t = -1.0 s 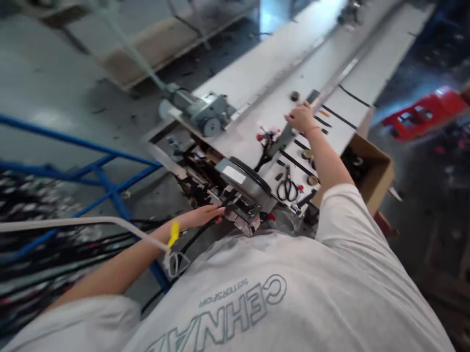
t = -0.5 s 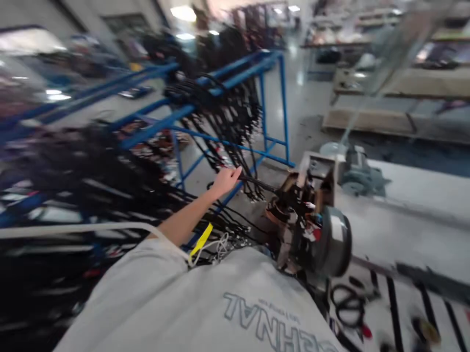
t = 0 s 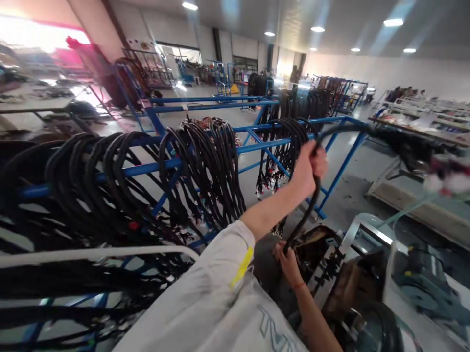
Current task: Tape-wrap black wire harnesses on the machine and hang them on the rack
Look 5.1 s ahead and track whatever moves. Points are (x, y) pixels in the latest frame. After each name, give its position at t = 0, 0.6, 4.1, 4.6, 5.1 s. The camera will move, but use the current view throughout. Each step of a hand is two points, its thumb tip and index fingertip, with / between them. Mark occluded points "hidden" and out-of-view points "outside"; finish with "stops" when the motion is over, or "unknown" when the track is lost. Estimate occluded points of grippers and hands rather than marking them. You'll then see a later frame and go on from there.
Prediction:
left hand: (311, 140)/(316, 155) (199, 184)/(204, 197) unknown

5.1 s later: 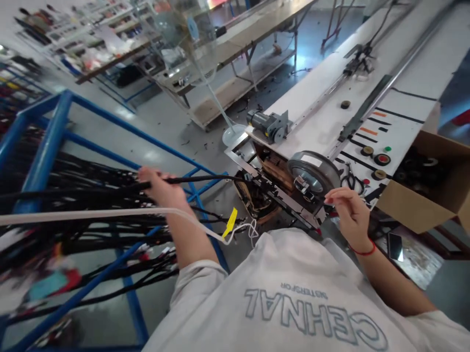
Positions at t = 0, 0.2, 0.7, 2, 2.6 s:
black wire harness: (176, 180) (208, 173) (293, 194) (291, 185) (292, 187)
left hand: (153, 157)/(167, 170) (236, 169)/(237, 184) (291, 202)/(295, 212) (294, 181)/(293, 187) (292, 189)/(292, 193)
right hand: (338, 201)/(332, 202) (301, 181)/(296, 178) (321, 143)/(309, 149) (299, 178)/(299, 177) (303, 190)/(305, 187)

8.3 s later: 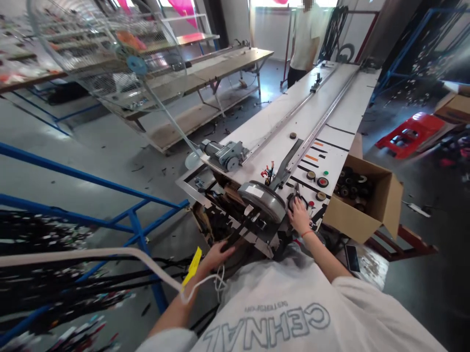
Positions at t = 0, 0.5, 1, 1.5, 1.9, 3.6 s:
black wire harness: (232, 240) (244, 224) (243, 226) (236, 237) (243, 228) (233, 249)
left hand: (235, 246)/(232, 250) (248, 222)/(245, 234) (246, 226)/(243, 235) (236, 235)/(235, 245) (241, 226)/(241, 238) (233, 258)/(230, 262)
right hand: (291, 211)/(290, 201) (311, 198)/(330, 200) stops

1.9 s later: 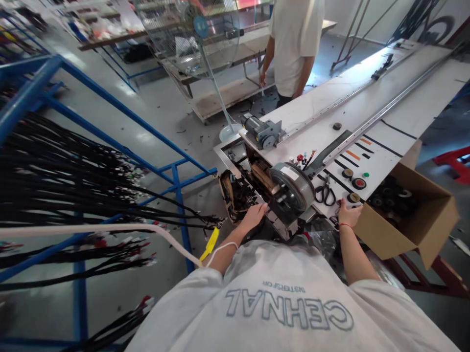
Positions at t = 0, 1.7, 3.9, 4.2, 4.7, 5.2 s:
black wire harness: (267, 205) (253, 221) (261, 210) (263, 207) (268, 201) (275, 198)
left hand: (266, 203)/(263, 213) (252, 229)/(248, 231) (258, 215)/(257, 219) (268, 211)/(262, 206) (266, 205)/(264, 203) (276, 192)/(277, 198)
right hand: (341, 198)/(361, 205) (341, 198)/(361, 204) (342, 201)/(359, 206) (342, 201)/(360, 207) (339, 190)/(355, 186) unknown

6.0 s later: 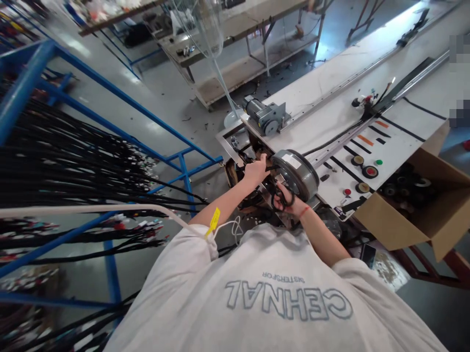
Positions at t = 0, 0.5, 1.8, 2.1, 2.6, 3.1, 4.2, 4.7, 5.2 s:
black wire harness: (267, 174) (274, 186) (271, 205) (271, 195) (276, 180) (276, 179) (276, 186) (266, 197) (263, 203)
black scissors: (281, 195) hidden (328, 187) stops
left hand: (271, 171)/(264, 161) (274, 176)/(281, 177) (271, 217)/(263, 222) (271, 197)/(270, 205) (271, 183)/(271, 190) (271, 184)/(272, 190) (277, 194)/(274, 191) (262, 208)/(260, 214) (261, 210)/(259, 214)

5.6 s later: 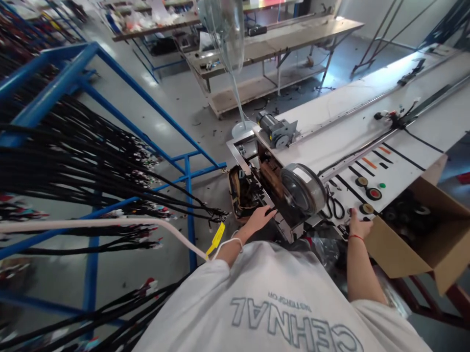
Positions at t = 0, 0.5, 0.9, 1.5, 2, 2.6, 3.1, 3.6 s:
black wire harness: (273, 209) (266, 213) (259, 217) (274, 204) (277, 206) (256, 215) (260, 212) (271, 207)
left hand: (275, 212)/(272, 217) (266, 228)/(261, 228) (257, 224)/(254, 226) (275, 210)/(274, 213) (277, 209)/(275, 212) (239, 232)/(237, 234) (251, 221)/(251, 221) (269, 211)/(267, 211)

